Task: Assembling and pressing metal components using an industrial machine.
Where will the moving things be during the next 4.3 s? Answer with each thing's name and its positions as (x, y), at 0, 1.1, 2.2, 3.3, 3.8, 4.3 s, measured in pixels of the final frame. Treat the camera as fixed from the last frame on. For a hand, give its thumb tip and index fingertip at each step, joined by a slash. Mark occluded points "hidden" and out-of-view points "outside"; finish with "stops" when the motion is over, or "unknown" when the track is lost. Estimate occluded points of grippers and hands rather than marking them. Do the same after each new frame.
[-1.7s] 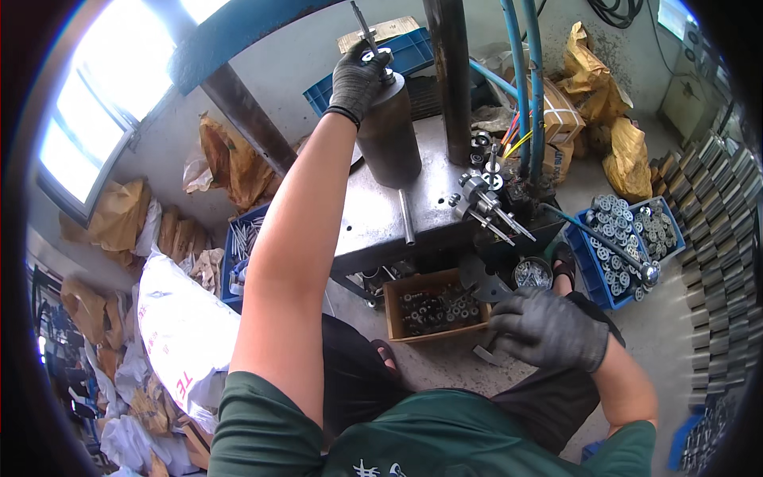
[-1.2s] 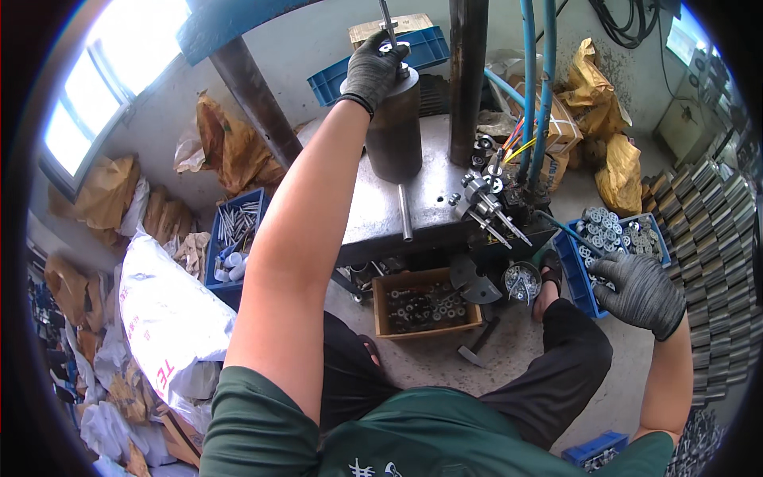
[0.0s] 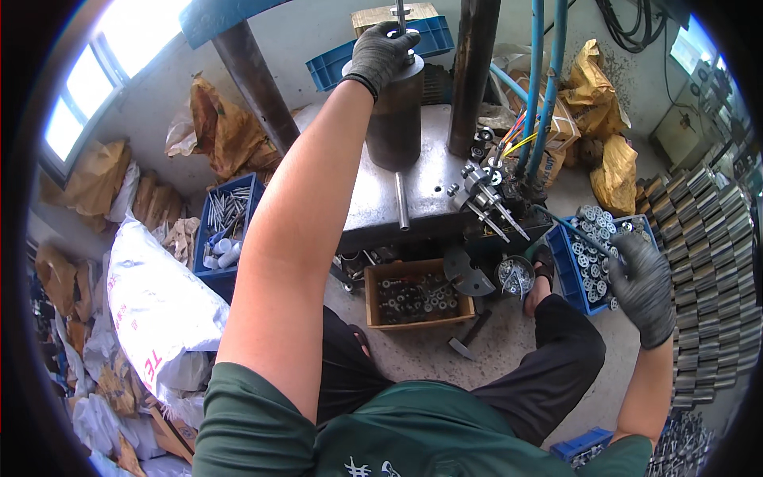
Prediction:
steel shaft assembly with gear: (403, 31) (406, 34) (404, 34) (448, 325) (448, 305) (440, 277)
blue press lever with ball knob: (581, 235) (579, 257) (596, 170) (600, 245) stops
left hand: (419, 38)/(402, 30) (421, 40)/(402, 31) (421, 40)/(407, 32) (455, 309)/(474, 290) (448, 302)/(458, 286) (443, 282)/(447, 256)
right hand: (617, 259)/(615, 239) (595, 307)/(591, 295) (617, 94)/(617, 90) (494, 283)/(474, 285) (467, 283)/(450, 287) (470, 299)/(465, 288)

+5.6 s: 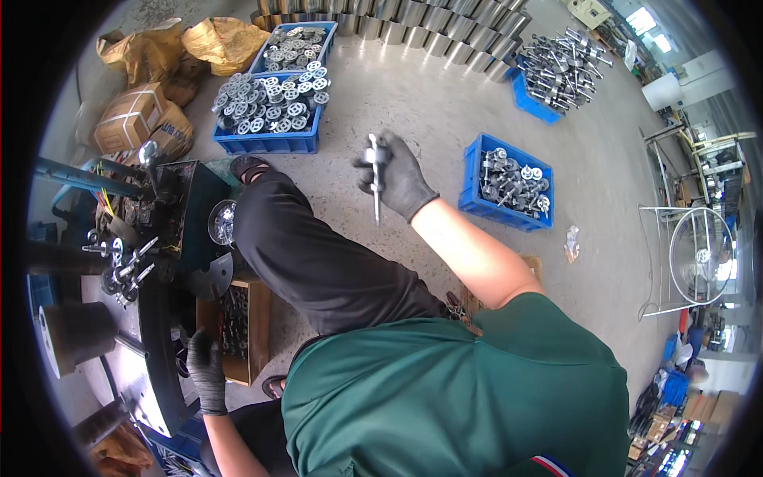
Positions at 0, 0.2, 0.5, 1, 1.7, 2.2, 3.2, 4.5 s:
steel shaft assembly with gear: (377, 169) (423, 213) (474, 200) hidden hidden hidden hidden hidden
steel shaft assembly with gear: (130, 420) (130, 420) (130, 420) (130, 420) (130, 420) (133, 405) hidden (126, 415)
left hand: (214, 344)/(204, 330) (233, 359)/(226, 344) (231, 361)/(226, 349) (240, 356)/(235, 347) (205, 353)/(195, 344) (142, 424)/(142, 416) (116, 397)/(117, 397) (119, 396)/(117, 395)
right hand: (389, 134)/(370, 146) (423, 193)/(418, 197) (463, 179)/(464, 186) (480, 176)/(488, 166) (380, 140)/(381, 137) (235, 232)/(230, 226) (249, 322)/(244, 313) (253, 328)/(253, 316)

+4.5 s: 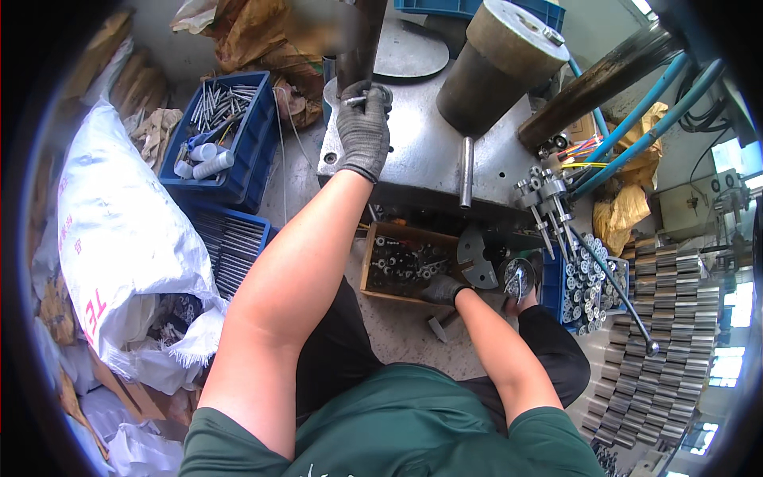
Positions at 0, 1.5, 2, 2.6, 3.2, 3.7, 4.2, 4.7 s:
steel shaft assembly with gear: (371, 98) (439, 114) (445, 119) (422, 124) (547, 31) outside (559, 1) (570, 10)
left hand: (386, 90)/(382, 83) (439, 136)/(443, 120) (434, 134)/(433, 119) (429, 146)/(420, 135) (545, 63)/(534, 31) (555, 13)/outside (566, 26)/outside (574, 30)/(560, 6)
right hand: (421, 294)/(424, 287) (554, 37)/(559, 38) (570, 53)/(574, 51) (499, 312)/(495, 299) (467, 337)/(462, 326) (464, 348)/(460, 336) (479, 348)/(480, 334) (632, 327)/(639, 306)

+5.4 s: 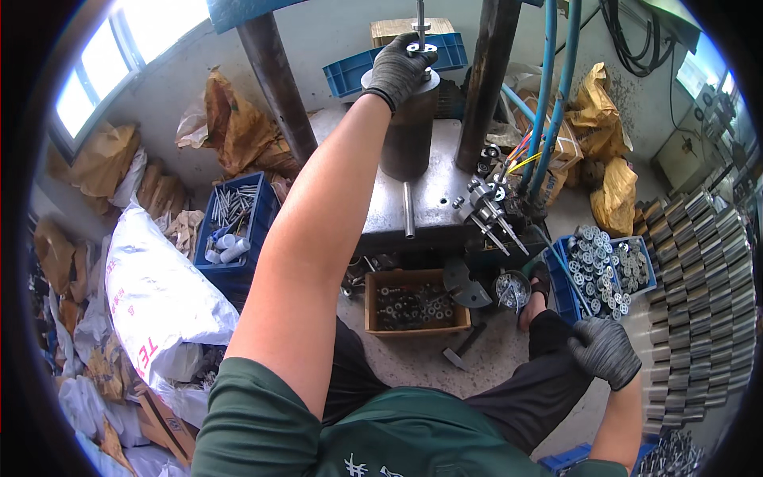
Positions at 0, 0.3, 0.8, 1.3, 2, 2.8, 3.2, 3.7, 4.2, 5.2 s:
steel shaft assembly with gear: (421, 44) (419, 45) (422, 48) (419, 46) (422, 47) (421, 47) (422, 48) (423, 50) (435, 51) (463, 320)
blue press lever with ball knob: (566, 272) (568, 270) (572, 271) (589, 211) (570, 279) (574, 273) (574, 269) (586, 234) (593, 196) (592, 259)
left hand: (437, 57)/(419, 42) (434, 58)/(416, 41) (439, 60)/(418, 43) (436, 52)/(420, 47) (436, 54)/(420, 45) (435, 55)/(418, 47) (436, 54)/(419, 47) (439, 52)/(436, 49) (422, 66)/(416, 53) (464, 304)/(473, 278)
right hand: (573, 341)/(580, 337) (578, 335)/(586, 331) (584, 330)/(581, 321) (628, 152)/(629, 137) (577, 337)/(577, 330) (587, 326)/(582, 313) (590, 320)/(584, 307) (629, 202)/(627, 187) (611, 113)/(612, 109) (487, 284)/(462, 292)

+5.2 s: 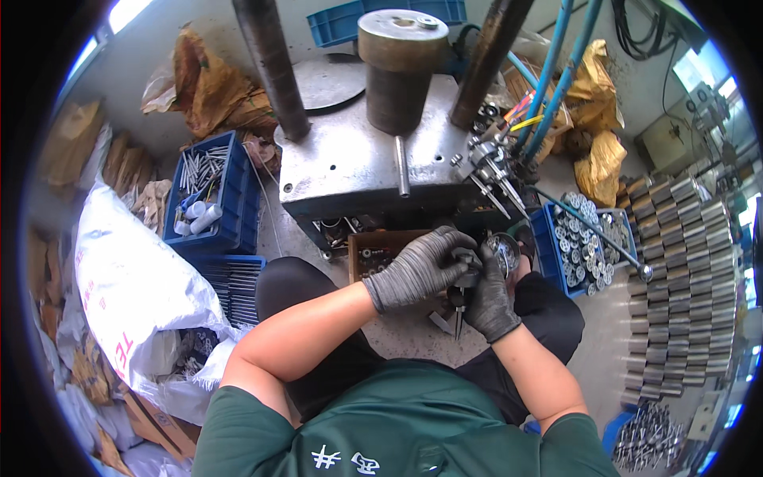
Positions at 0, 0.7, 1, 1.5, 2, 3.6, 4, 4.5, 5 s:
steel shaft assembly with gear: (463, 286) (433, 236) (449, 260) (531, 296) (603, 329) hidden hidden hidden hidden
left hand: (466, 270)/(475, 242) (436, 244)/(442, 216) (447, 263)/(450, 239) (425, 246)/(430, 224) (398, 235)/(408, 220) (417, 298)/(420, 285) (418, 289)/(422, 277) (259, 253)/(257, 239) (285, 350)/(280, 346)
right hand: (485, 248)/(459, 256) (497, 249)/(483, 240) (464, 252)/(458, 248) (457, 234)/(434, 246) (636, 314)/(623, 301) (547, 447)/(547, 449) (569, 389)/(573, 382) (547, 246)/(541, 237) (517, 266)/(510, 259)

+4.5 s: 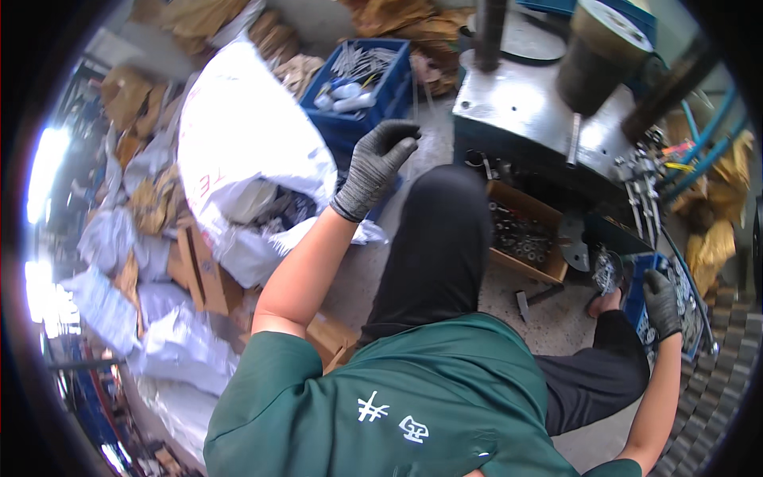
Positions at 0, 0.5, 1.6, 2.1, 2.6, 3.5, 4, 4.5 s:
bare steel shaft: hidden hidden hidden hidden (363, 130) (597, 234) (620, 254) (593, 220)
left hand: (415, 146)/(417, 133) (369, 257)/(365, 251) (366, 195)/(360, 199) (384, 193)/(386, 194) (360, 131)/(365, 122) (614, 141)/(613, 144) (625, 147)/(625, 147) (630, 136)/(631, 143)
right hand: (646, 286)/(645, 276) (615, 288)/(612, 280) (620, 283)/(620, 281) (623, 289)/(622, 284) (615, 281)/(612, 271) (588, 251)/(574, 246) (617, 272)/(601, 261) (585, 248)/(574, 230)

